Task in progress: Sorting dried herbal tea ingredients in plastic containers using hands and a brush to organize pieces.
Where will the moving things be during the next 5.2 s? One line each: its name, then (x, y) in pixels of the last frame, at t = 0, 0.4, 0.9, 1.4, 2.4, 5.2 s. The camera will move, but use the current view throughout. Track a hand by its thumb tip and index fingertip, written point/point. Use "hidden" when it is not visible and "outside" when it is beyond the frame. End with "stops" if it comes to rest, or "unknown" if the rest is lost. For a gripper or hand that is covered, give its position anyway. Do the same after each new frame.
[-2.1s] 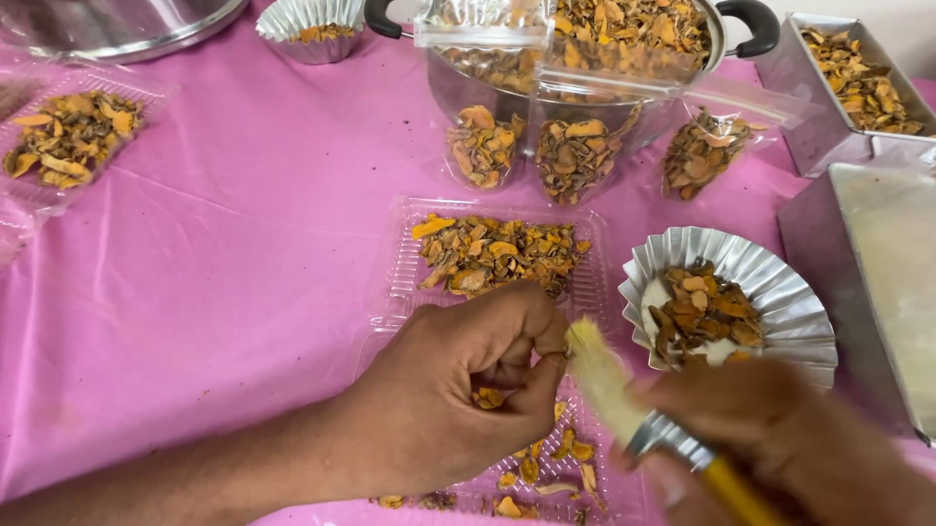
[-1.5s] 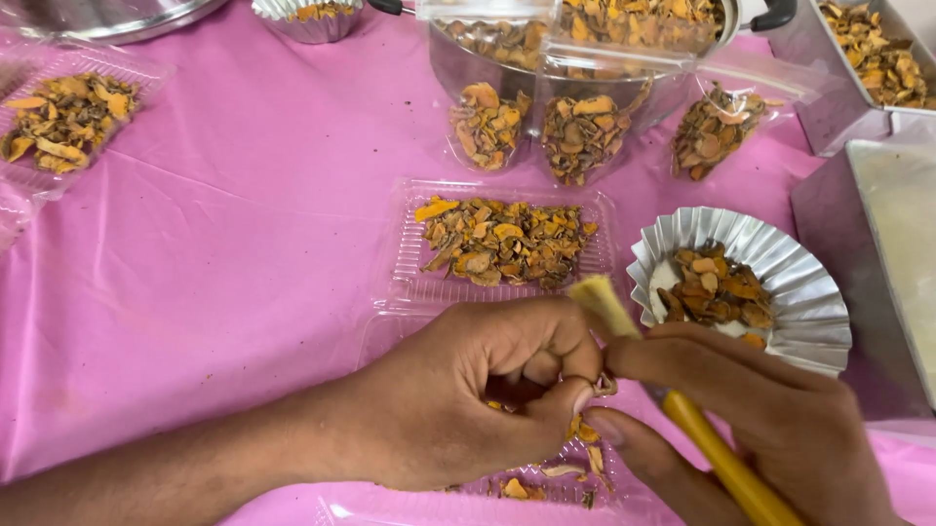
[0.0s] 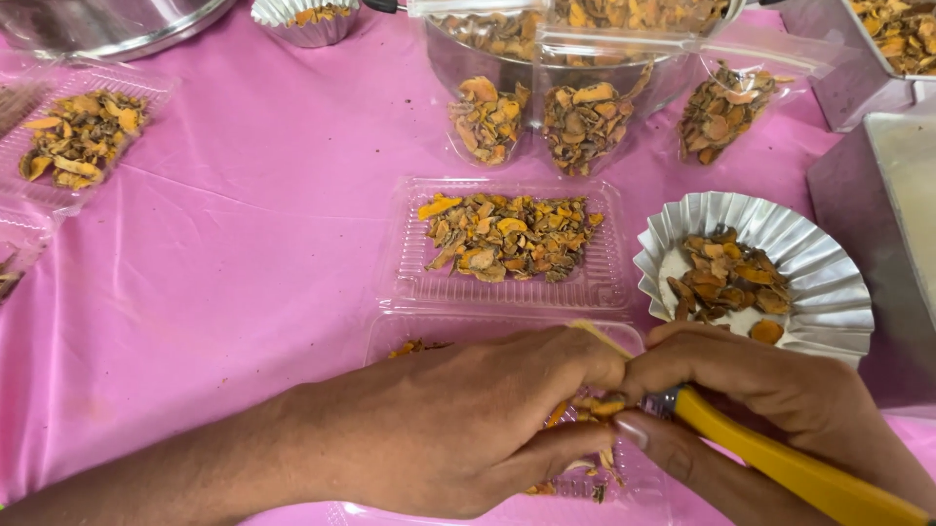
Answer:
yellow-handled brush: (690, 408) (822, 425) (793, 431) (765, 438) (731, 411) (819, 458)
orange dried herb slice: (604, 406) (588, 382) (581, 385) (598, 395) (622, 395) hidden
left hand: (602, 450)/(595, 413) (588, 415)/(573, 393) (562, 431)/(558, 407) (604, 431)/(580, 406) (600, 400)/(580, 416) (599, 465)/(617, 456)
right hand: (629, 422)/(615, 408) (685, 419)/(680, 358) unknown

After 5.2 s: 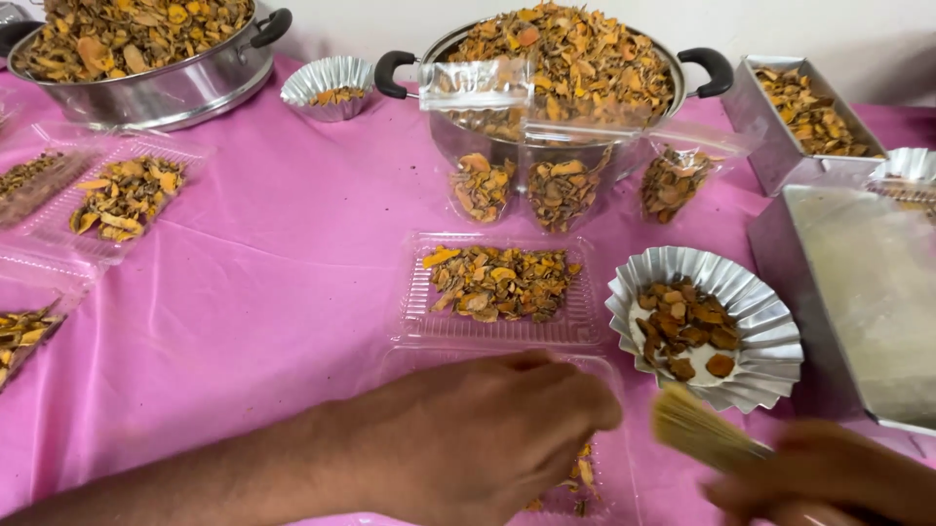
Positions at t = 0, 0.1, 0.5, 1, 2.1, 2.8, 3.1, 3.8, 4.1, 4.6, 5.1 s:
yellow-handled brush: (775, 470) (752, 467) (709, 411) (657, 398) (649, 467) (626, 423) (645, 430) (691, 463) (660, 424) (738, 324) (690, 355)
dark brown dried herb piece: hidden hidden hidden (577, 404) (536, 369) (555, 392) (570, 392) (538, 366) (533, 351) hidden hidden
left hand: (573, 449)/(586, 441) (596, 486)/(638, 452) (580, 434)/(609, 417) (529, 366)/(527, 381) (530, 378)/(527, 390) (543, 387)/(537, 396) (553, 391)/(558, 407) (528, 373)/(503, 383) (520, 365)/(498, 372) (528, 423)/(508, 412) (507, 437)/(480, 442)
right hand: (774, 465)/(718, 480) (698, 468)/(640, 449) (615, 414)/(596, 413) (587, 408)/(590, 423) (688, 500)/(637, 404) (565, 414)/(566, 392) (595, 414)/(586, 412) (599, 391)/(600, 342) (627, 420)/(589, 423) (677, 325)/(676, 315) (647, 350)/(626, 338)

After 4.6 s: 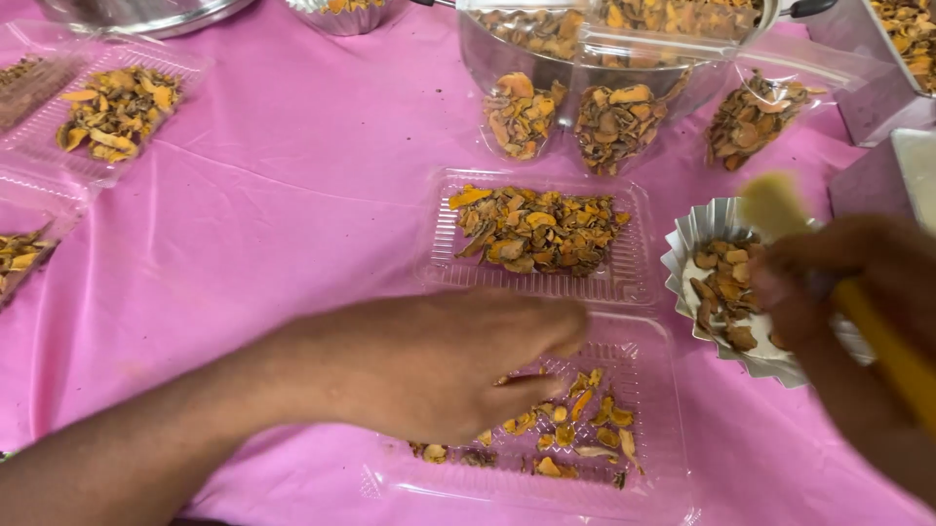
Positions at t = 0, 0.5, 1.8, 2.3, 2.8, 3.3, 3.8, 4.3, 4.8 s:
yellow-handled brush: (845, 292) (789, 328) (717, 399) (721, 373) (766, 439) (726, 459) (713, 387) (737, 384) (705, 384)
curved orange dried herb slice: hidden hidden (634, 377) (623, 354) (610, 323) (603, 325) (627, 376) (653, 378) (629, 375)
left hand: (574, 393)/(549, 379) (546, 406)/(516, 411) (620, 391)/(622, 403) (604, 375)/(614, 387) (595, 349)/(579, 362) (596, 345)/(590, 362) (579, 410)/(589, 403) (632, 392)/(635, 397) (619, 398)/(630, 385)
right hand: (761, 289)/(759, 277) (729, 317)/(703, 302) (649, 394)/(650, 404) (669, 394)/(669, 346) (700, 483)/(658, 397) (668, 471)/(646, 431) (649, 389)/(640, 368) (714, 413)/(691, 410) (711, 410)/(670, 376)

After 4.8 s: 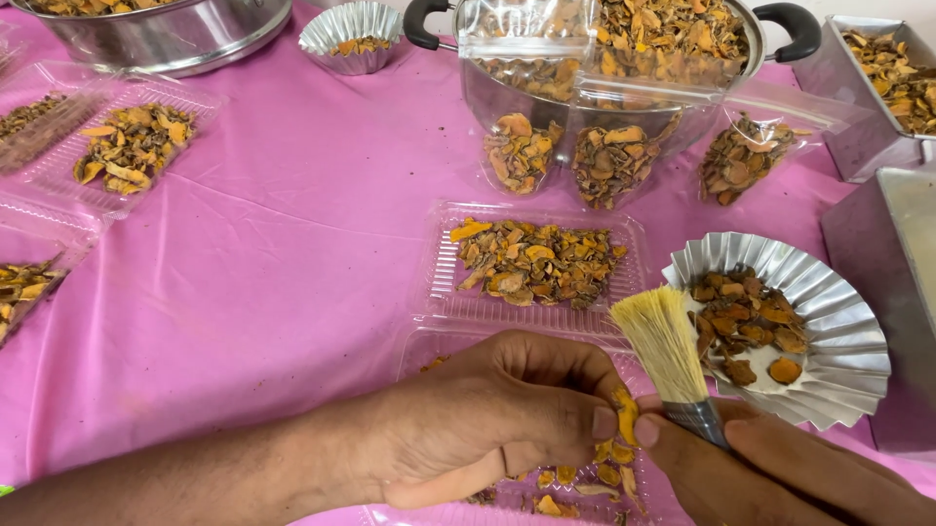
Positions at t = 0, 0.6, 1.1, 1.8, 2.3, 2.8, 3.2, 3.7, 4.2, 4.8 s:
yellow-handled brush: (702, 425) (732, 508) (679, 463) (835, 326) (766, 418) (747, 440) (748, 475) (790, 434) (758, 405) (698, 483)
curved orange dried herb slice: (626, 415) (598, 397) (599, 364) hidden hidden hidden hidden hidden hidden hidden
round orange dried herb slice: hidden hidden hidden hidden hidden hidden (621, 431) (667, 407) (633, 386) (599, 364)
left hand: (615, 440)/(626, 426) (583, 429)/(597, 429) (575, 395)/(576, 392) (513, 389)/(512, 396) (484, 408)/(498, 410) (563, 434)/(532, 427) (621, 459)/(602, 427) (649, 410)/(632, 434) (606, 400)/(595, 411) (594, 386)/(580, 397)
right hand: (709, 451)/(668, 416) (724, 498)/(704, 440) (698, 473)/(664, 459) (749, 311)/(765, 324) (690, 384)/(692, 395) (674, 417)/(661, 412) (642, 450)/(632, 449) (685, 403)/(689, 412) (700, 402)/(691, 371) (646, 521)/(628, 440)

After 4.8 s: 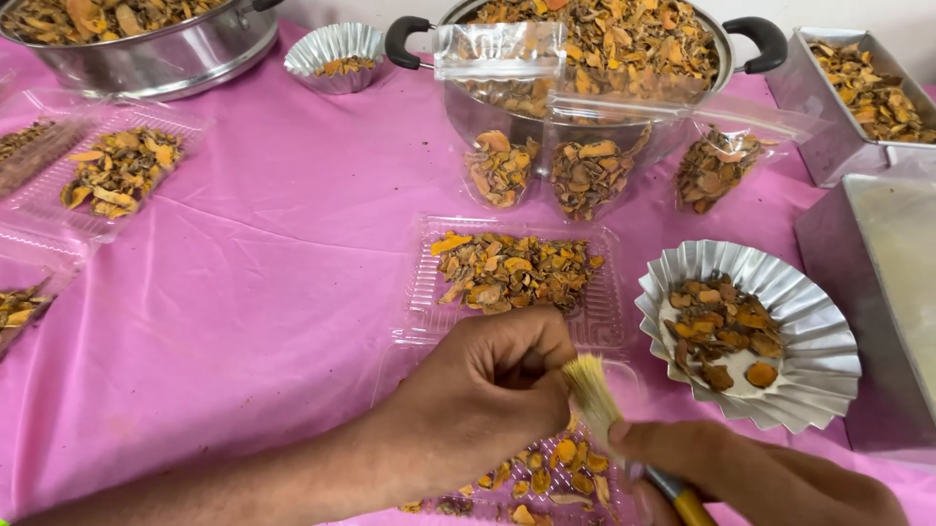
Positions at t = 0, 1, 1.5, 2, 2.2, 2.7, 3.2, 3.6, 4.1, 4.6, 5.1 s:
yellow-handled brush: (673, 488) (696, 427) (708, 431) (697, 484) (725, 438) (847, 337) (766, 392) (686, 423) (705, 443) (737, 457) (659, 483)
round orange dried herb slice: (570, 373) (609, 410) (595, 394) (593, 382) (592, 376) hidden hidden hidden hidden hidden hidden
small orange dried herb slice: hidden hidden hidden hidden hidden hidden hidden (619, 417) (623, 433) (591, 398) (578, 375)
left hand: (568, 394)/(551, 406) (589, 416)/(582, 423) (575, 406)/(577, 422) (574, 383)/(577, 400) (583, 390)/(579, 411) (593, 450)/(563, 461) (593, 483)/(564, 472) (609, 419)/(588, 441) (595, 446)/(610, 441) (568, 424)/(558, 423) (569, 404)/(556, 411)
right hand: outside/(604, 447) (624, 433)/(624, 411) (678, 436)/(649, 422) (677, 501)/(617, 447) (676, 421)/(638, 407) (759, 321)/(781, 298) (712, 369)/(698, 378) (631, 441)/(623, 428) (635, 445)/(633, 457) (669, 417)/(662, 377) (617, 422)/(612, 382)

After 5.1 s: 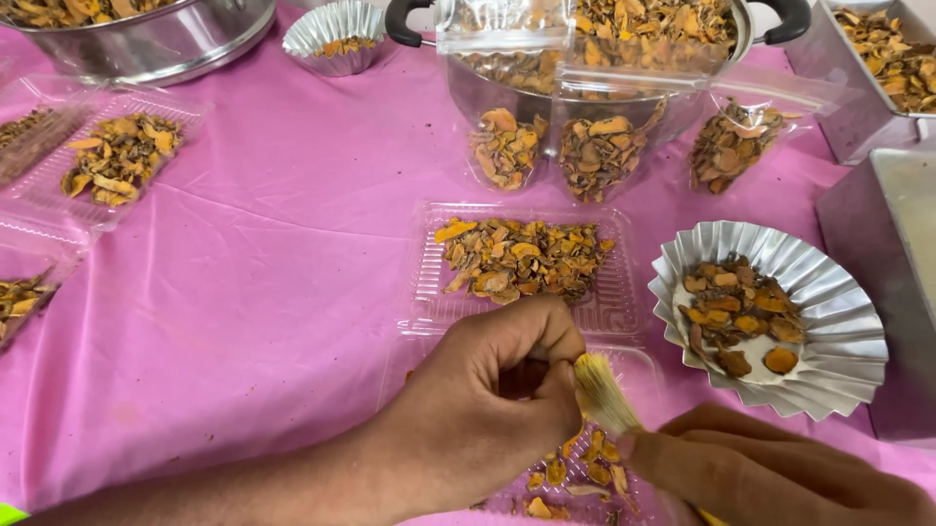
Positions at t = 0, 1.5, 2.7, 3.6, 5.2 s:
yellow-handled brush: (664, 470) (695, 479) (877, 324) (711, 427) (708, 462)
small dried herb piece: hidden hidden hidden (620, 427) (585, 366)
left hand: (570, 391)/(556, 399) (576, 382)/(563, 390) (554, 457)/(529, 459) (599, 438)/(595, 436) (561, 403)/(543, 386)
right hand: (621, 409)/(615, 368) (697, 515)/(639, 417) (792, 306)/(807, 293) (636, 435)/(622, 447) (705, 464)/(671, 402)

